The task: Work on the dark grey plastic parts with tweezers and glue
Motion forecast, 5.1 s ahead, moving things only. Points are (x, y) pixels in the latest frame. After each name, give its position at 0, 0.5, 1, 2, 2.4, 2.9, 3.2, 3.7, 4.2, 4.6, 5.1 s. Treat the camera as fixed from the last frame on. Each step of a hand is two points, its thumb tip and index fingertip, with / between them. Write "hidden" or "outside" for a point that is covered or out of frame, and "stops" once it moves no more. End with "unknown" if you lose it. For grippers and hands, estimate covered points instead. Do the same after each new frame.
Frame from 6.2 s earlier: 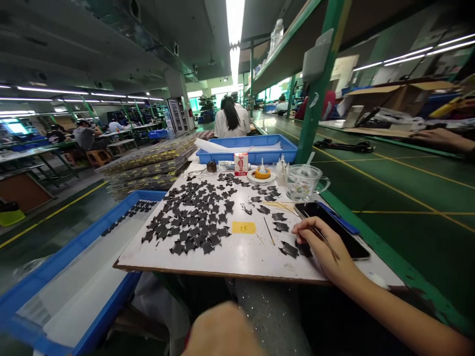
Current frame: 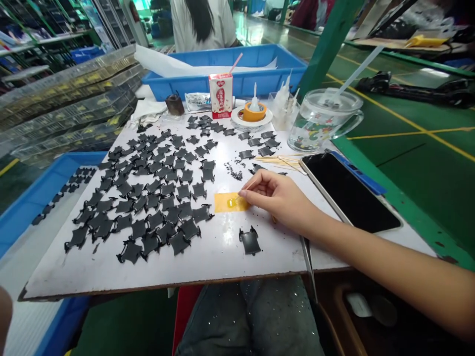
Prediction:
dark grey plastic part: (250, 241) (250, 241) (246, 235) (239, 225) (238, 224) (237, 223) (237, 222) (237, 223) (237, 224) (238, 223) (236, 229)
wooden toothpick: (251, 190) (252, 191) (251, 190) (252, 192) (250, 201) (248, 211) (248, 210) (249, 198) (260, 205) (258, 213) (250, 203)
right hand: (237, 196)/(248, 193) (238, 192)/(247, 193) (239, 193)/(246, 193) (240, 196)/(247, 198) (239, 204)/(246, 203) (240, 215)/(246, 213) (240, 212)/(248, 211) (240, 200)/(245, 201) (246, 207)/(257, 207) (245, 217)/(257, 217) (251, 202)/(250, 210)

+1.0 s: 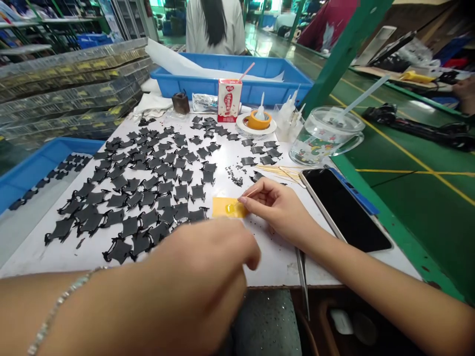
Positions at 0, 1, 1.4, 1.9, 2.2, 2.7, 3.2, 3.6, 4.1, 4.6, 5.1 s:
dark grey plastic part: (242, 243) (235, 232) (234, 231) (234, 229) (234, 228) (234, 230) (234, 230) (235, 230) (233, 235) (223, 237) (228, 239)
wooden toothpick: (251, 197) (250, 196) (247, 204) (244, 215) (244, 213) (246, 201) (256, 210) (253, 217) (247, 207) (244, 215) (244, 215)
thin black-coated stick: (263, 195) (263, 195) (263, 195) (263, 195) (263, 195) (263, 195) (263, 195) (263, 195) (263, 195) (263, 195) (252, 199)
left hand: (248, 274)/(256, 263) (248, 276)/(245, 251) (241, 276)/(243, 249) (242, 276)/(244, 247) (240, 277)/(244, 247) (243, 277)/(243, 249) (243, 275)/(243, 249) (244, 278)/(245, 250) (231, 294)/(241, 264) (226, 264)/(233, 265) (215, 256)/(245, 269)
right hand: (239, 199)/(246, 199) (239, 202)/(247, 205) (238, 210)/(246, 210) (238, 221)/(245, 220) (239, 218)/(247, 218) (239, 206)/(245, 208) (245, 214)/(257, 215) (243, 224)/(256, 225) (251, 209)/(249, 217) (269, 200)/(271, 200) (265, 206)/(251, 195)

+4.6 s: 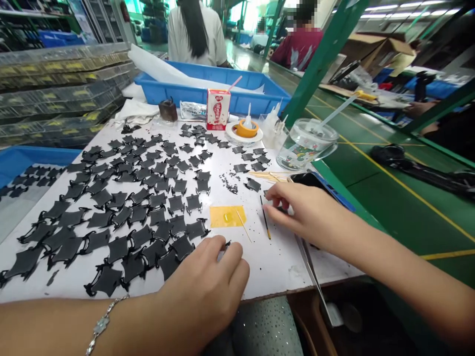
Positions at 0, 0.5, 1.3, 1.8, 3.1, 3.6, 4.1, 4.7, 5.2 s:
dark grey plastic part: (225, 249) (232, 250) (248, 253) (242, 248) (245, 254) (247, 258) (243, 249) (236, 248) (240, 250)
thin black-coated stick: (265, 217) (249, 207) (257, 227) (257, 236) (262, 242) (262, 243) (259, 229) (257, 244) (255, 246)
left hand: (231, 277)/(237, 278) (219, 271)/(252, 281) (260, 263)/(253, 271) (260, 250)/(237, 261) (257, 259)/(236, 272) (264, 265)/(242, 278) (258, 250)/(236, 261) (247, 246)/(229, 259) (257, 253)/(234, 263)
right hand: (266, 206)/(268, 206) (262, 213)/(247, 202) (259, 234)/(257, 233) (249, 242)/(248, 248) (253, 252)/(257, 255) (251, 255)/(254, 255) (252, 236)/(246, 244) (251, 252)/(247, 259) (252, 261)/(252, 265)

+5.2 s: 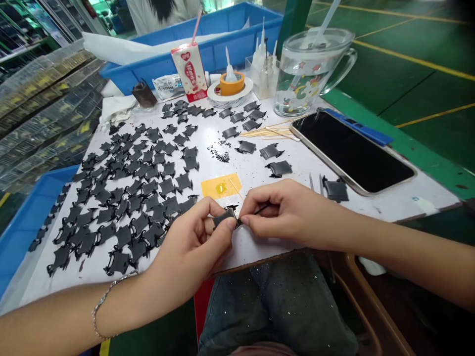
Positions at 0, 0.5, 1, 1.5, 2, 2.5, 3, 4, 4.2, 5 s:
dark grey plastic part: (225, 218) (228, 221) (240, 228) (241, 232) (238, 223) (247, 239) (242, 237) (237, 233) stops
metal tweezers: (324, 222) (324, 222) (324, 222) (324, 222) (324, 222) (324, 222) (329, 240) (292, 204) (295, 206) (314, 195)
thin black-coated stick: (256, 212) (259, 214) (265, 220) (264, 223) (260, 193) (248, 194) stops
left hand: (243, 216)/(223, 231) (239, 219)/(227, 234) (256, 227)/(238, 239) (251, 229)/(233, 237) (239, 215)/(226, 224) (242, 235)/(245, 245) (241, 245)/(233, 242) (224, 283)/(241, 245) (227, 282)/(242, 243) (232, 243)/(238, 246)
right hand: (246, 227)/(245, 230) (247, 230)/(250, 233) (256, 241)/(269, 239) (258, 247)/(268, 242) (251, 208)/(250, 216) (256, 163)/(238, 140) (321, 212)/(312, 211) (265, 222)/(264, 221) (263, 222)/(262, 222) (269, 202)/(273, 194)

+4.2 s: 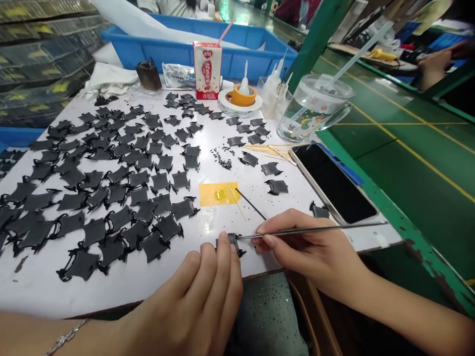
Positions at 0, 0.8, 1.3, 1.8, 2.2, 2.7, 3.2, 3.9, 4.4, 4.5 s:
metal tweezers: (308, 229) (330, 222) (274, 166) (273, 164) (299, 167) (300, 210) (315, 251) (310, 218) (293, 201) (290, 200)
left hand: (220, 297)/(237, 256) (227, 254)/(232, 258) (219, 267)/(247, 262) (218, 261)/(239, 257) (218, 229)/(243, 221) (228, 217)/(233, 216) (224, 218)/(227, 223) (227, 223)/(230, 225) (236, 299)/(236, 296) (241, 299)/(242, 288)
right hand: (263, 237)/(261, 237) (273, 218)/(279, 211) (244, 162)/(247, 163) (244, 162)/(246, 164) (255, 163)/(260, 170) (266, 210)/(270, 213) (265, 241)/(265, 238) (264, 221)/(273, 227) (249, 197)/(252, 201) (248, 198)/(250, 202)

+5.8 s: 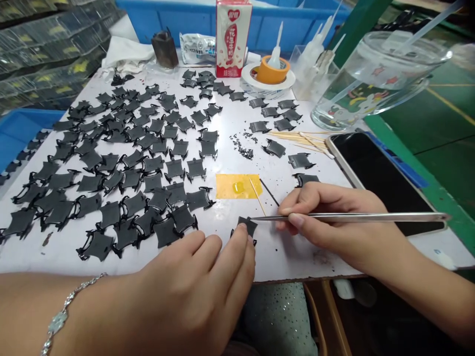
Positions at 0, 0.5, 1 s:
metal tweezers: (347, 218) (350, 219) (356, 235)
left hand: (239, 282)/(256, 250) (231, 283)/(255, 252) (229, 281)/(256, 258)
right hand: (279, 216)/(294, 224) (279, 217)/(291, 224) (280, 228)/(294, 236)

